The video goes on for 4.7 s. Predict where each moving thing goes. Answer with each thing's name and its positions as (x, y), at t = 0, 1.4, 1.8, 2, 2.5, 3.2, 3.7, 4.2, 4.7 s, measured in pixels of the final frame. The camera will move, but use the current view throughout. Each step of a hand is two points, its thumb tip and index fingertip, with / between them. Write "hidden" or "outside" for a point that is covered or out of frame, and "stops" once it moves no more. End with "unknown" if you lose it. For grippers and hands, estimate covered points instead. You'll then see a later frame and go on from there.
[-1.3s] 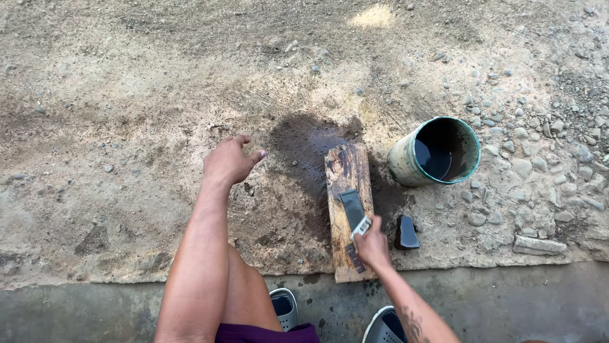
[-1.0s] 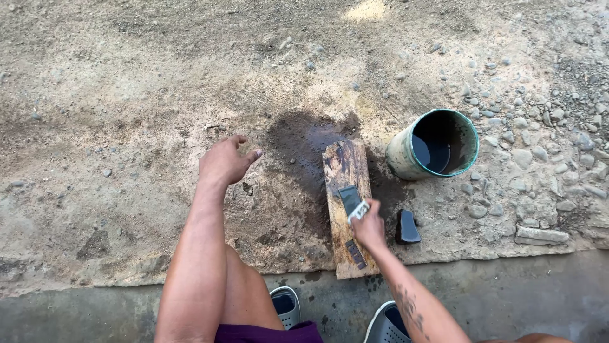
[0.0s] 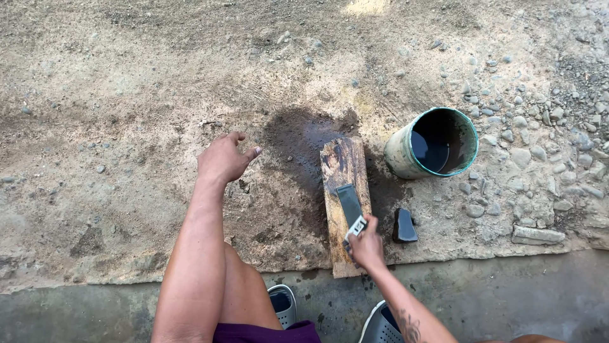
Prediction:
small silver metal clipper blade: (356, 228) (359, 223) (360, 228) (355, 199) (356, 194) (360, 229) (354, 219) (353, 204) (354, 199)
right hand: (353, 237)/(367, 218) (358, 232)/(366, 213) (358, 230)/(367, 213) (352, 205)/(363, 188) (353, 200)/(366, 185) (357, 233)/(368, 215) (352, 229)/(361, 211) (351, 210)/(361, 195) (353, 209)/(362, 194)

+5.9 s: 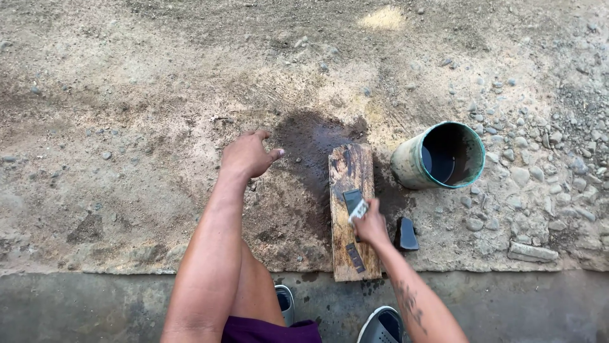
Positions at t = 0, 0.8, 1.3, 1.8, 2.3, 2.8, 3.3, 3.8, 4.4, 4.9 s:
small silver metal clipper blade: (359, 212) (362, 228) (360, 214) (361, 205) (357, 199) (355, 202) (357, 216) (360, 226) (363, 220) (367, 211)
right hand: (357, 221)/(366, 202) (358, 235)/(371, 218) (356, 222)/(371, 208) (357, 209)/(370, 197) (353, 204)/(365, 192) (353, 212)/(364, 198) (357, 223)/(366, 208) (359, 232)/(369, 215) (373, 224)/(371, 221) (363, 215)/(369, 211)

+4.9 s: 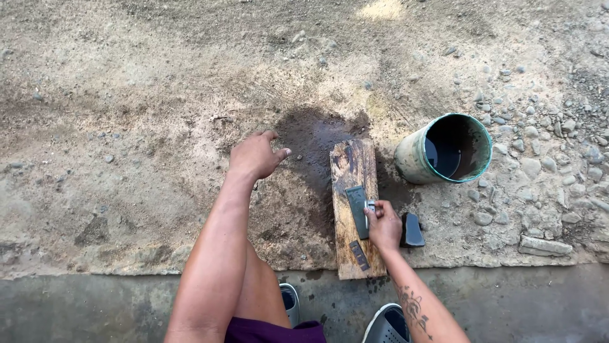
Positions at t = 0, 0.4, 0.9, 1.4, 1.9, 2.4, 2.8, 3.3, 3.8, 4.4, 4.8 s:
small silver metal clipper blade: (370, 210) (363, 194) (362, 192) (361, 197) (360, 192) (362, 188) (371, 197) (371, 207) (371, 223) (372, 197) (373, 194)
left hand: (290, 154)/(275, 138) (290, 155)/(274, 138) (291, 156)/(275, 139) (291, 157)/(275, 141) (297, 162)/(279, 142) (356, 113)/(340, 95) (268, 116)/(262, 119) (263, 132)/(254, 134) (256, 140)/(251, 139) (215, 147)/(210, 150) (161, 166)/(157, 173)
right hand: (367, 215)/(372, 210) (360, 195)/(365, 192) (361, 197)/(363, 195) (361, 203)/(364, 200) (358, 191)/(364, 188) (356, 198)/(363, 186) (367, 201)/(373, 193) (369, 212)/(372, 201) (366, 226)/(370, 214) (368, 201)/(378, 197) (371, 199)/(378, 198)

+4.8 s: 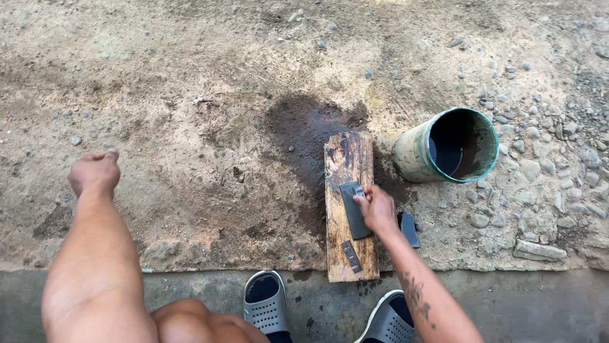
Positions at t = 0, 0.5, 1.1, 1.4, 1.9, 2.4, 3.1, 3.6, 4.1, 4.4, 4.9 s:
small silver metal clipper blade: (360, 193) (371, 218) (365, 223) (368, 225) (368, 225) (363, 205) (362, 224) (357, 231) (355, 208) (354, 225) (353, 219)
left hand: (118, 156)/(113, 164) (139, 152)/(135, 160) (162, 139)/(158, 148) (163, 134)/(157, 141) (165, 135)/(160, 141) (168, 137)/(164, 147) (166, 135)/(163, 145) (171, 133)/(167, 145) (182, 132)/(178, 144) (181, 130)/(174, 141) (182, 129)/(176, 139)
right hand: (358, 198)/(364, 198) (382, 222)/(374, 215) (360, 226)/(377, 209) (364, 230)/(384, 209) (364, 227)/(379, 206) (360, 211)/(375, 192) (359, 226)/(374, 206) (354, 229)/(369, 210) (350, 209)/(366, 193) (354, 228)/(367, 209) (350, 223)/(366, 205)

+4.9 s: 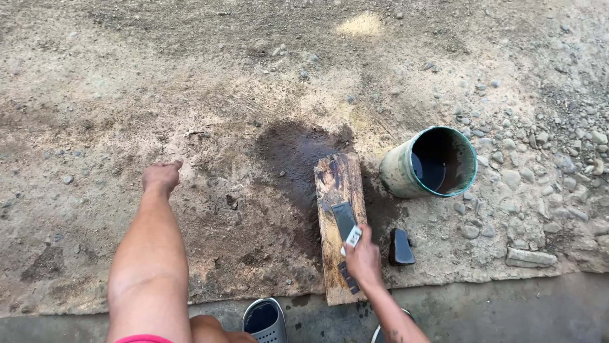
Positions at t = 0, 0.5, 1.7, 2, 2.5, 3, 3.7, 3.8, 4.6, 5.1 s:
small silver metal clipper blade: (351, 240) (350, 219) (348, 237) (346, 233) (348, 242) (349, 220) (350, 223) (353, 222) (356, 205) (355, 215)
left hand: (181, 163)/(176, 173) (186, 162)/(177, 172) (188, 159)/(183, 169) (186, 158)/(182, 168) (189, 157)/(184, 169) (192, 154)/(187, 165) (195, 153)/(190, 163) (196, 152)/(191, 161) (199, 152)/(195, 162) (200, 151)/(197, 161)
right hand: (349, 244)/(362, 225) (349, 222)/(361, 205) (347, 241)/(360, 221) (345, 235)/(356, 214) (347, 247)/(356, 226) (348, 227)/(359, 210) (345, 233)/(367, 208) (347, 232)/(370, 211) (350, 217)/(368, 198) (349, 223)/(366, 205)

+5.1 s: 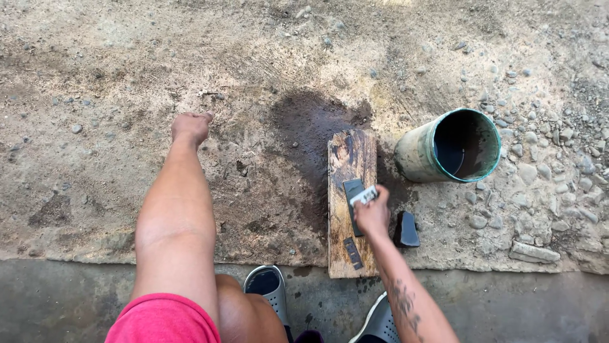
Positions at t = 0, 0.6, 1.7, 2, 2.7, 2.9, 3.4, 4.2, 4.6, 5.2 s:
small silver metal clipper blade: (364, 197) (357, 223) (361, 198) (362, 192) (357, 225) (358, 193) (360, 193) (359, 192) (361, 208) (358, 225)
left hand: (212, 115)/(207, 125) (215, 118)/(209, 128) (220, 118)/(209, 125) (221, 116)/(214, 125) (217, 119)/(208, 125) (220, 117)/(214, 128) (221, 117)/(215, 128) (222, 118)/(217, 128) (224, 119)/(219, 128) (227, 119)/(220, 129)
right hand: (357, 204)/(376, 188) (352, 231)/(369, 213) (358, 208)/(373, 190) (358, 200)/(372, 183) (354, 233)/(370, 212) (355, 203)/(369, 185) (357, 201)/(372, 182) (353, 195)/(375, 186) (358, 212)/(371, 202) (356, 226)/(372, 214)

